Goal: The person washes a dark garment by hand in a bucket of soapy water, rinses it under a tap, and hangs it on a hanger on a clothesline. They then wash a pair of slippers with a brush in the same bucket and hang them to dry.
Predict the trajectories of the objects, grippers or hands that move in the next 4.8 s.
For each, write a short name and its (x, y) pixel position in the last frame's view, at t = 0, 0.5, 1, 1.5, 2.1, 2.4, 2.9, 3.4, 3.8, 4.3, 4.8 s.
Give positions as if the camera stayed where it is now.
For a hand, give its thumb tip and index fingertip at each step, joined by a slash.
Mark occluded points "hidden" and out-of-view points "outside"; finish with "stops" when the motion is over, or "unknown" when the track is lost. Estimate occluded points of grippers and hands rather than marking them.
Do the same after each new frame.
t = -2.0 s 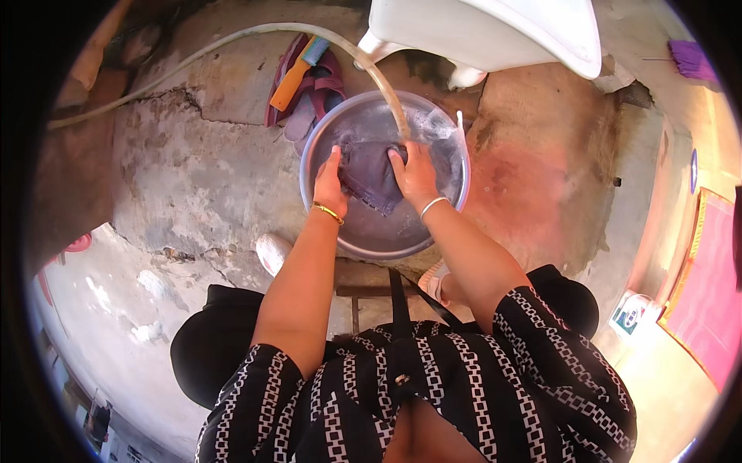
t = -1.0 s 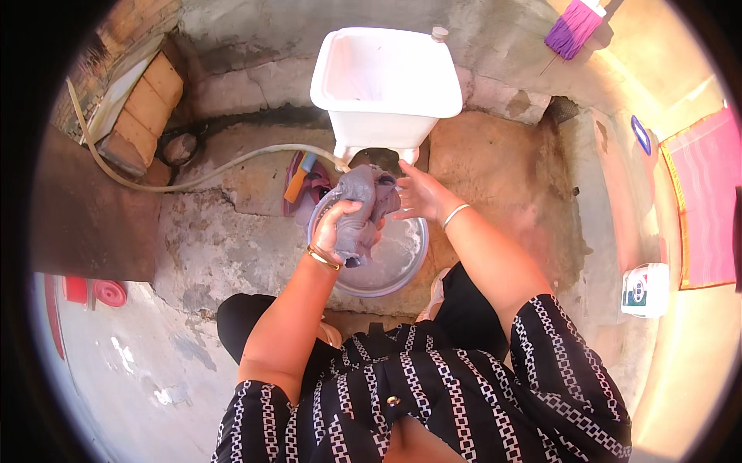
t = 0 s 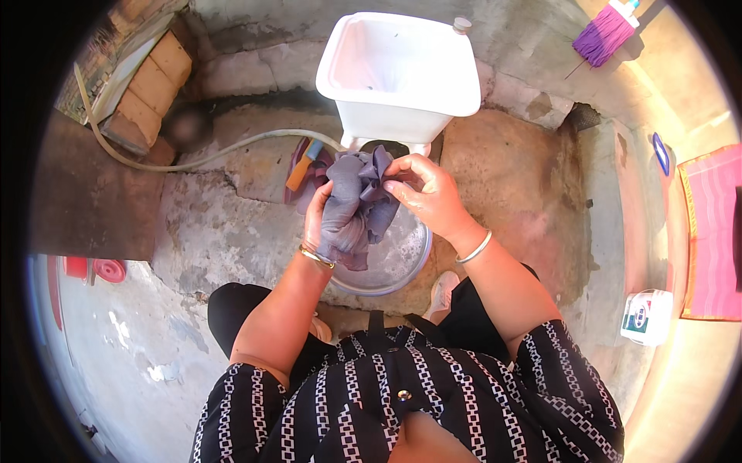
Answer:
gray-purple bra: (354, 206) (343, 213) (379, 248) (388, 220) (356, 195) (373, 178) (414, 203) (354, 257) (341, 251) (340, 236) (372, 159)
left hand: (331, 174)/(362, 166) (345, 183)/(364, 190) (391, 224)/(396, 214) (371, 231)/(366, 206) (319, 177)/(373, 184) (338, 154)/(354, 142) (405, 237)/(431, 234) (412, 309)/(410, 303) (400, 296)/(399, 291) (399, 281)/(400, 278) (301, 139)/(326, 143)
right hand: (390, 185)/(388, 174) (385, 204)/(377, 206) (370, 195)/(383, 188) (372, 194)/(391, 172) (359, 205)/(359, 191) (400, 155)/(400, 148) (384, 164)/(366, 177) (340, 262)/(337, 267) (342, 260)/(346, 256) (340, 241)/(344, 242) (425, 118)/(417, 120)

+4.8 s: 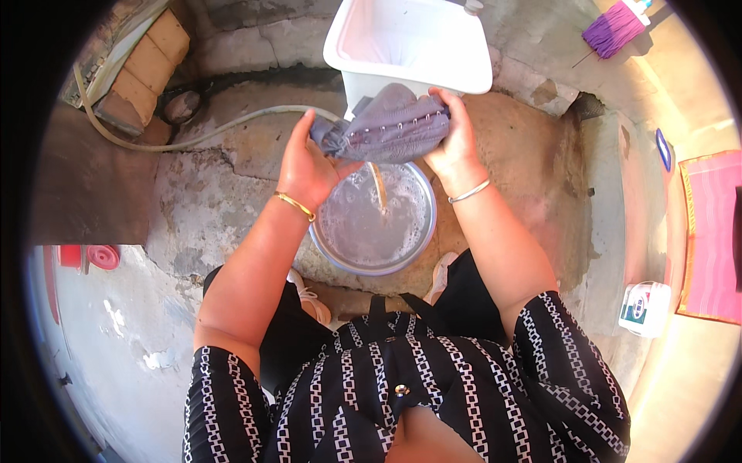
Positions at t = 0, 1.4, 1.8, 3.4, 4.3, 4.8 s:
gray-purple bra: (385, 130) (353, 150) (286, 104) hidden hidden hidden
left hand: (311, 106)/(335, 112) (334, 135)/(337, 126) (226, 89)/(267, 84) unknown
right hand: (442, 91)/(433, 93) (386, 162)/(385, 144) (382, 145)/(379, 131) unknown

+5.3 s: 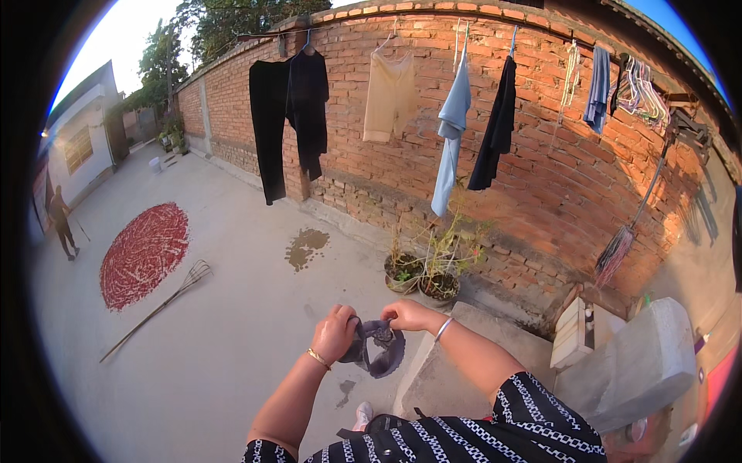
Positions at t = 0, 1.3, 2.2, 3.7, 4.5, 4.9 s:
gray-purple bra: (374, 346) (437, 71) (344, 169) (330, 174) (338, 167) (320, 133)
white clothes hanger: (459, 49) (457, 31) (390, 176) (333, 154) (341, 140) (320, 102)
left hand: (355, 321)/(353, 317) (431, 45)/(431, 43) (351, 156)/(353, 155) (311, 162)/(311, 157) (326, 148)/(327, 148) (316, 111)/(321, 107)
right hand: (392, 324)/(384, 319) (467, 40)/(474, 40) (389, 199)/(393, 201) (349, 162)/(354, 175) (358, 149)/(362, 151) (334, 105)/(335, 105)

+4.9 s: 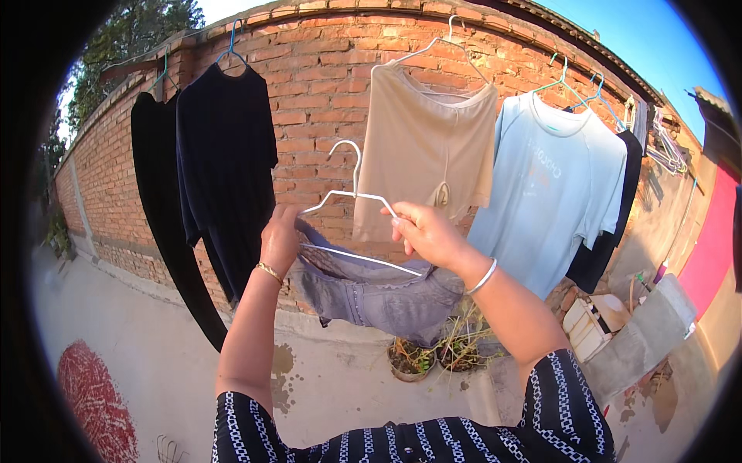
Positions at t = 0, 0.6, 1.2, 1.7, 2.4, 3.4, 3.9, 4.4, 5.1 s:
gray-purple bra: (371, 295) (348, 109) (325, 112) hidden hidden hidden hidden hidden hidden
white clothes hanger: (357, 220) (329, 41) (326, 47) hidden hidden hidden hidden hidden hidden
left hand: (291, 219)/(299, 209) (339, 74)/(337, 57) (399, 234)/(398, 195) outside unknown
right hand: (395, 221)/(384, 216) (359, 35)/(359, 45) (388, 236)/(400, 195) outside unknown

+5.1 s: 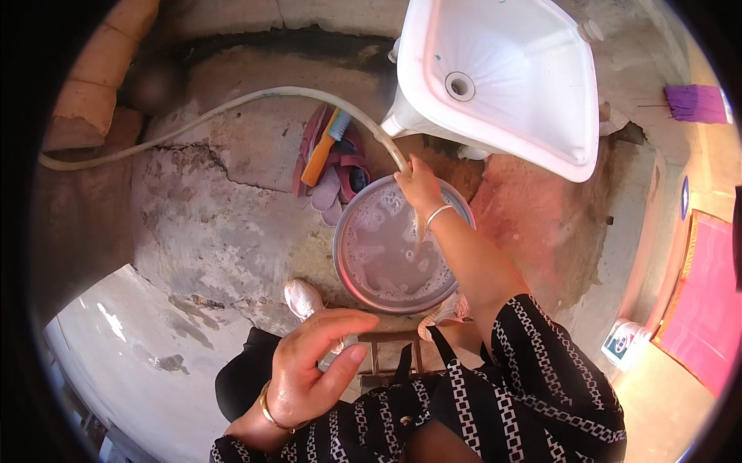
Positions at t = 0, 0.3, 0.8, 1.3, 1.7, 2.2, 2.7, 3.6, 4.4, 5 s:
beige rubber hose: (220, 109) (219, 128) (232, 77) (277, 45) (269, 39) (249, 57) (223, 124) stops
orange scrub brush with blue bristles: (325, 148) (325, 148) (325, 148) (325, 148) (325, 148) (325, 148) (325, 148) (327, 142) (409, 221) (419, 259)
maroon slipper: (308, 148) (308, 148) (308, 148) (308, 148) (308, 148) (308, 148) (308, 148) (312, 138) (388, 216) (416, 231)
maroon slipper: (350, 164) (350, 164) (350, 164) (350, 164) (350, 164) (350, 164) (350, 164) (351, 177) (415, 260) (425, 280)
gray-purple insole: (326, 189) (326, 189) (326, 189) (326, 189) (326, 189) (326, 189) (326, 189) (326, 189) (326, 189) (331, 168)
left hand: (362, 349)/(367, 324) (368, 418)/(374, 405) (390, 412)/(405, 405) (366, 363)/(372, 349) (357, 341)/(359, 325) (376, 374)/(383, 362) (364, 348)/(366, 332) (325, 170)/(295, 150) (406, 255)/(376, 231) (320, 196)/(300, 185)

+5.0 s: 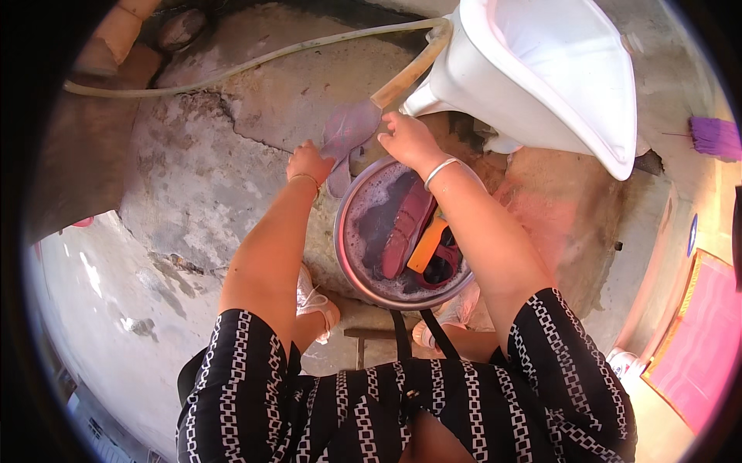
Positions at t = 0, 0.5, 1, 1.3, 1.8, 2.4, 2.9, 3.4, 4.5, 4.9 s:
orange scrub brush with blue bristles: (430, 240) (430, 240) (430, 240) (430, 240) (430, 240) (430, 240) (430, 240) (430, 240) (440, 230) (483, 321)
gray-purple insole: (347, 132) (337, 130) (425, 198) (392, 210) (390, 203) (382, 209) (385, 213) (378, 212) (380, 241) (450, 238)
gray-purple insole: (340, 174) (341, 168) (449, 261) (451, 228) (456, 221) (428, 232) (425, 215) (408, 255) stops
left hand: (330, 160)/(310, 145) (331, 162)/(318, 155) (415, 218)/(405, 205) (395, 219)/(377, 217) (387, 219)/(382, 215) (383, 221)/(371, 224) (381, 234)/(369, 237) (383, 247)/(381, 236) (374, 243)/(388, 214) (449, 237)/(459, 219)
right hand: (382, 133)/(387, 122) (441, 221)/(443, 212) (423, 229)/(421, 217) (433, 225)/(434, 221) (434, 223)/(439, 218) (408, 225)/(418, 221) (406, 236)/(411, 237) (435, 227)/(437, 223) (420, 212)/(428, 208) (465, 260)/(480, 219)

